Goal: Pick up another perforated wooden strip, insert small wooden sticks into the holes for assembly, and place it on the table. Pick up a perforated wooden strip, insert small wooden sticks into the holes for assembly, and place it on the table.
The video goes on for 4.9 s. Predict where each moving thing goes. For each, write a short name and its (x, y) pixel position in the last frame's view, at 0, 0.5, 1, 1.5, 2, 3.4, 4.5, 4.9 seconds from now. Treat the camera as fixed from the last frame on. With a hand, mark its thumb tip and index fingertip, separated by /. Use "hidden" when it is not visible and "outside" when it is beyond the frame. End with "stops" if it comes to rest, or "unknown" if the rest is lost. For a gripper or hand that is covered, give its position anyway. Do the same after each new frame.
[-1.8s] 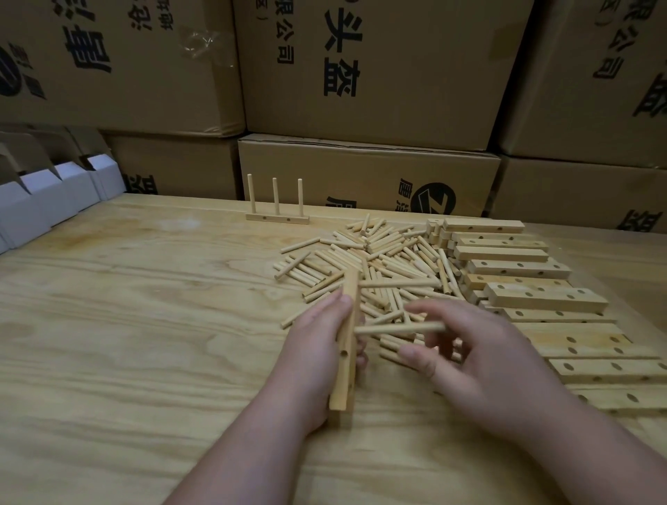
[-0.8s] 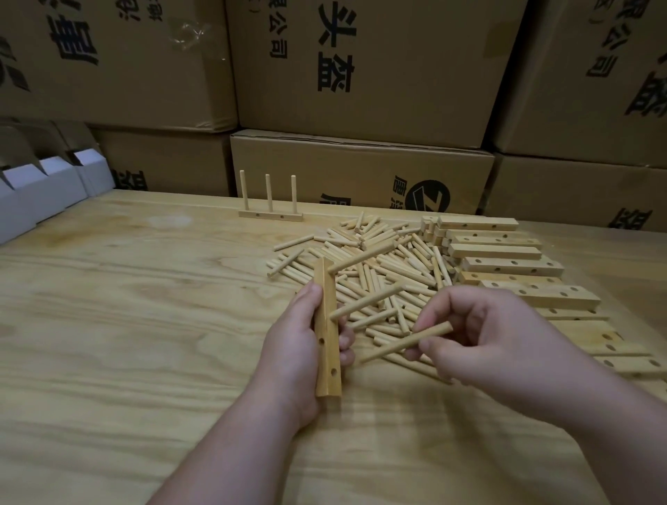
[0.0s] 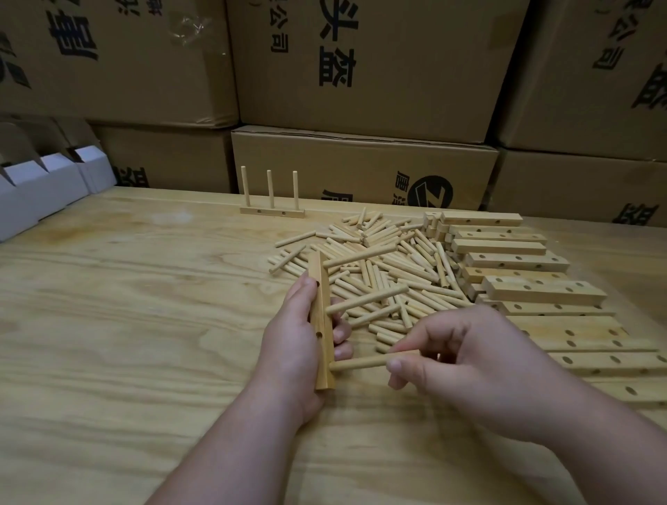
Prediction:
perforated wooden strip: (321, 321) (312, 315) (251, 241) (267, 212) (264, 213) (270, 214) stops
perforated wooden strip: (610, 362) (610, 362) (610, 362) (610, 362) (610, 362) (610, 362) (623, 360) (606, 329)
small wooden stick: (367, 299) (339, 273) (249, 198) (263, 186) stops
small wooden stick: (375, 361) (375, 323) (309, 214) (299, 193) (299, 198) (294, 194) stops
left hand: (315, 276)/(332, 283) (287, 277)/(318, 281) (246, 268)/(273, 257) (258, 263)/(299, 266) (275, 272)/(302, 282) (367, 306)/(379, 292) (349, 299)/(367, 289) (371, 297)/(392, 293)
right hand: (383, 363)/(388, 374) (342, 368)/(355, 354) (299, 250)/(305, 257) (299, 212)/(301, 220) (298, 210)/(301, 220) (539, 310)/(539, 300) (552, 351)/(540, 337) (498, 281)/(491, 263)

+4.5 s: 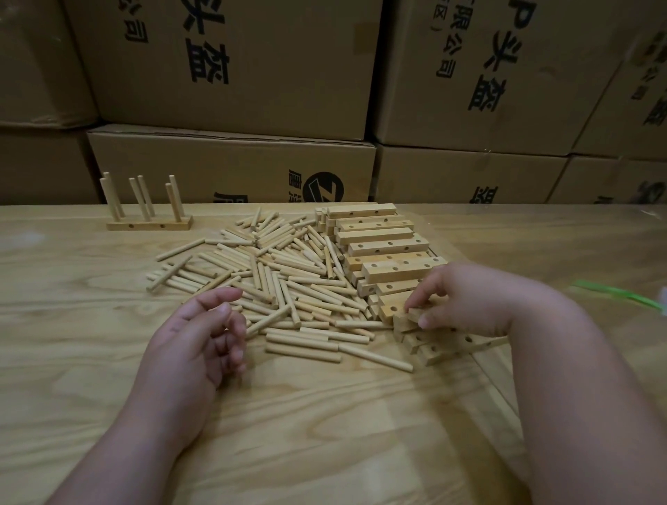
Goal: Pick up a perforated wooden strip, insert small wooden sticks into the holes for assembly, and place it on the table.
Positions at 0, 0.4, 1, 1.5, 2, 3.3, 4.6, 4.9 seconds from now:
perforated wooden strip: (432, 323) (336, 319) (65, 283) (144, 314) (159, 315) (245, 363) (271, 351) (276, 355)
small wooden stick: hidden hidden hidden (258, 342) (282, 273) (293, 290) (285, 268) (283, 269)
small wooden stick: hidden hidden hidden hidden hidden hidden (342, 314) (309, 302)
left hand: (227, 308)/(243, 295) (239, 304)/(264, 296) (86, 276)/(128, 298) (161, 281)/(191, 283) (172, 295)/(207, 266) (264, 317)/(282, 318) (272, 326)/(290, 304) (279, 354)/(289, 306)
right hand: (410, 321)/(400, 311) (335, 274)/(333, 258) (276, 275)/(268, 249) (260, 338)/(255, 321) (280, 280)/(271, 269) (304, 280)/(301, 293) (332, 289)/(334, 298) (330, 259)/(325, 270)

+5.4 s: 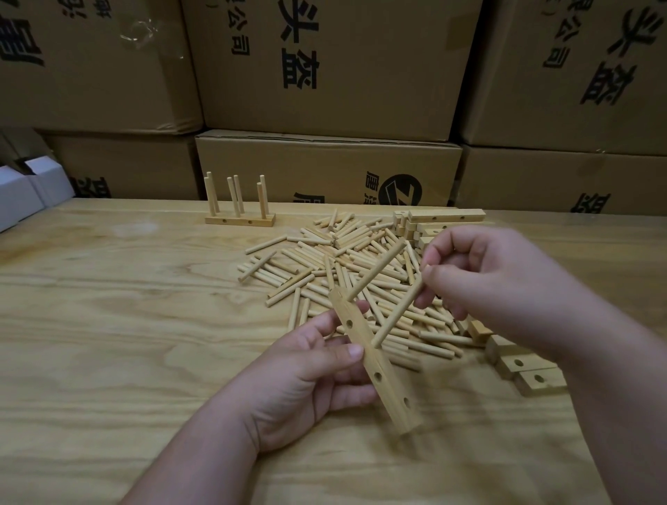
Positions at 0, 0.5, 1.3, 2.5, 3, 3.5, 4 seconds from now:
perforated wooden strip: (374, 359) (371, 356) (370, 354) (368, 355) (366, 346) (368, 345) (371, 340)
small wooden stick: (376, 270) (381, 272) (373, 269) (383, 281) (380, 264) (356, 266) (334, 267)
small wooden stick: (399, 309) (404, 301) (401, 308) (403, 316) (405, 312) (393, 298) (383, 290)
left hand: (368, 354)/(377, 310) (369, 350)/(379, 314) (366, 348)/(374, 310) (366, 344)/(378, 317) (365, 346)/(370, 294) (363, 349)/(365, 309) (362, 347)/(354, 315)
right hand: (423, 276)/(417, 278) (432, 267)/(425, 269) (428, 286)/(422, 285) (426, 272)/(433, 306) (429, 265)/(430, 299) (431, 263)/(425, 289) (417, 335)/(414, 333)

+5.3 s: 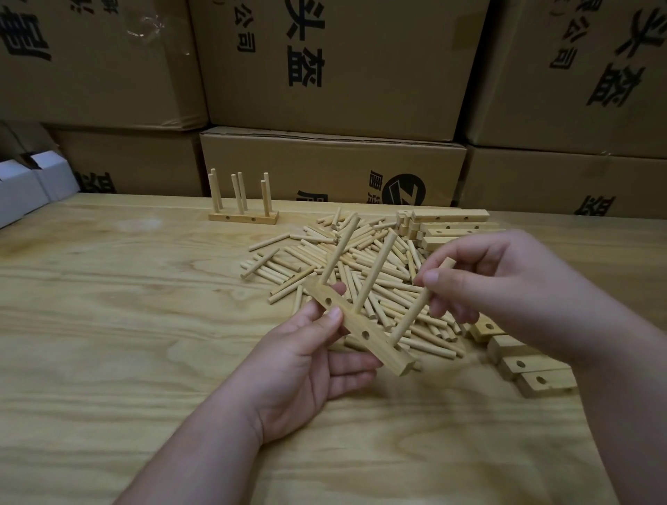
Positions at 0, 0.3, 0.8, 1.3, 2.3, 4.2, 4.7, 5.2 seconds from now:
perforated wooden strip: (357, 325) (358, 326) (346, 313) (326, 295) (337, 294) hidden hidden (238, 222)
small wooden stick: (340, 249) (340, 251) (325, 236) (321, 222) (354, 217) hidden hidden (208, 197)
small wooden stick: (374, 272) (372, 273) (363, 264) (350, 253) (382, 263) hidden hidden (234, 197)
small wooden stick: (420, 302) (421, 316) (402, 293) (399, 311) (409, 321) hidden hidden (263, 198)
left hand: (346, 314)/(358, 289) (345, 315)/(361, 294) (364, 332)/(351, 276) (351, 322)/(364, 296) (365, 332)/(370, 295) unknown
right hand: (415, 274)/(409, 281) (443, 281)/(418, 290) (400, 298)/(391, 294) (404, 319)/(399, 318) (385, 319)/(391, 331) unknown

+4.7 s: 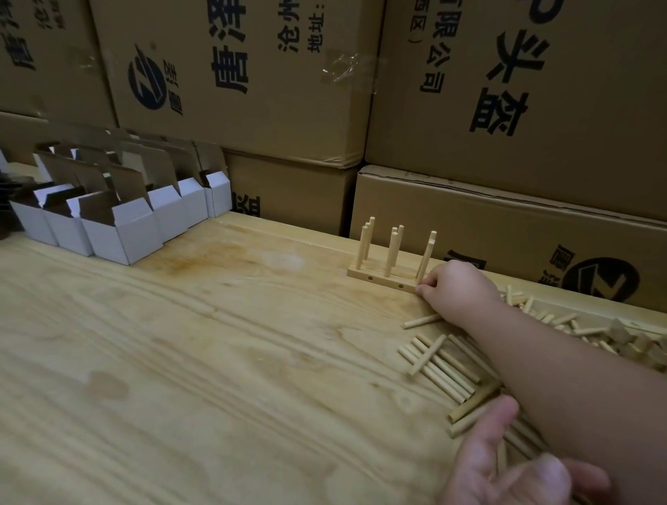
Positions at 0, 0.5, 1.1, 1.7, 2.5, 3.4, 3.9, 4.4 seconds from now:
perforated wooden strip: hidden hidden outside outside hidden outside (472, 478) (448, 470)

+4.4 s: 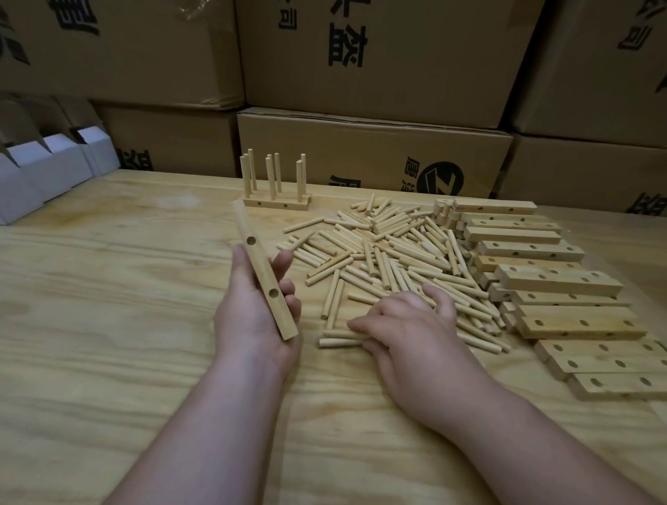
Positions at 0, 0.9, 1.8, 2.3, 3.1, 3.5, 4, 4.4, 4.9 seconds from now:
perforated wooden strip: (265, 271) (290, 295) (328, 303) (354, 332) (371, 347) (376, 358) (364, 361) (370, 367) (371, 373)
small wooden stick: (354, 335) (420, 347) (412, 275) (411, 276) (431, 287) (430, 295) (427, 301) stops
small wooden stick: hidden (431, 301) (425, 271) (445, 254) (445, 271) (448, 273) (426, 278) (432, 276) (426, 274)
left hand: (250, 244)/(277, 253) (270, 242)/(291, 244) (317, 254)/(347, 255) (357, 276)/(390, 284) (383, 279)/(393, 292) (392, 298)/(398, 297) (370, 266)/(399, 303) (380, 271)/(403, 307) (382, 281)/(402, 312)
right hand: (369, 341)/(345, 330) (439, 326)/(415, 316) (431, 298)/(417, 278) (420, 274)/(420, 275) (421, 284)/(426, 294) (430, 284)/(442, 310) (403, 302)/(422, 318) (407, 299)/(427, 313) (408, 300)/(429, 315)

